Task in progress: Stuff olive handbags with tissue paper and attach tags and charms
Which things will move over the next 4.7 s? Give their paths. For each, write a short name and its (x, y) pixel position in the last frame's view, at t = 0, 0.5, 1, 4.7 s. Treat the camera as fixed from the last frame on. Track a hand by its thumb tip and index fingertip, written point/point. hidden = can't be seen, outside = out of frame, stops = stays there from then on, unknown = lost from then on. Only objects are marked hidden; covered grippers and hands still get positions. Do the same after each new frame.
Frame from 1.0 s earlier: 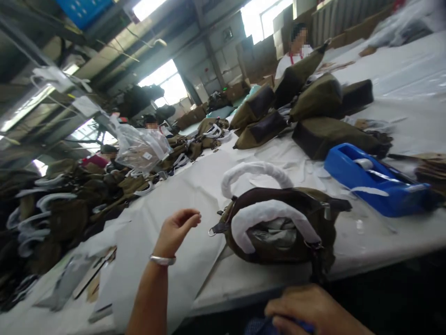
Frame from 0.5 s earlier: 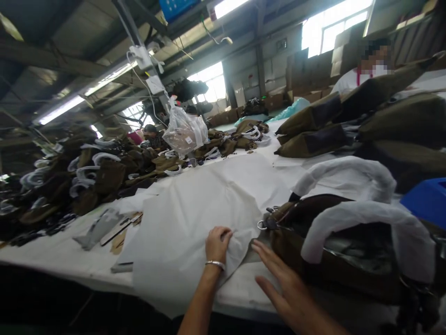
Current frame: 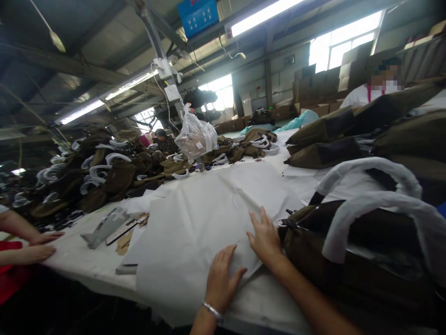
olive handbag with wrapped handles: (366, 261) (366, 261) (366, 261) (416, 307)
white tissue paper sheet: (206, 233) (204, 233) (206, 264) outside
left hand: (242, 267)/(238, 249) (234, 271)/(246, 269) (177, 326)/(182, 307) (437, 332)/outside
right hand: (254, 233)/(252, 213) (248, 243)/(240, 235) (252, 238)/(256, 220) unknown

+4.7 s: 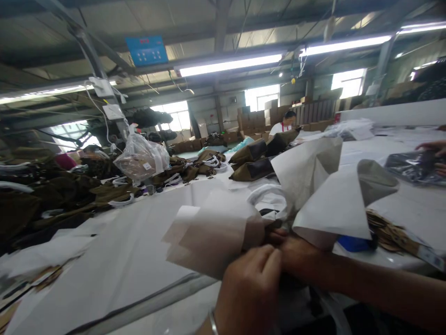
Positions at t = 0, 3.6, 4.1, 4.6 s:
olive handbag with wrapped handles: (293, 265) hidden (274, 268) (273, 257)
white tissue paper sheet: (293, 209) hidden (281, 219) (277, 216)

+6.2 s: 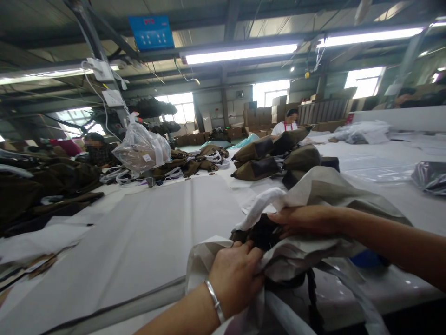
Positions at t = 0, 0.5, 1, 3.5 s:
olive handbag with wrapped handles: (275, 256) (276, 259) (277, 263) (268, 262)
white tissue paper sheet: (300, 233) (308, 236) (318, 235) (288, 226)
left hand: (262, 278)/(262, 262) (261, 281)/(259, 272) (271, 286)/(267, 245) (248, 287)/(257, 295)
right hand: (270, 220)/(275, 234) (270, 205)/(267, 211) (278, 226)/(277, 232) (276, 246)/(260, 237)

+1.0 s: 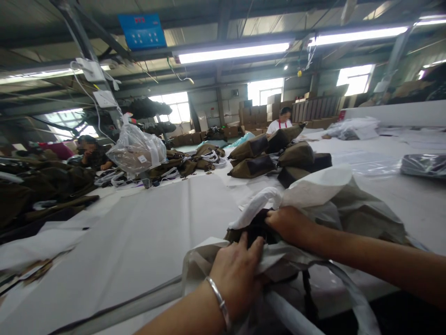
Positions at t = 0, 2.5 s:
white tissue paper sheet: (310, 228) (282, 221)
left hand: (266, 278)/(262, 240) (244, 280)/(253, 287)
right hand: (273, 221)/(272, 227) (271, 240)/(255, 232)

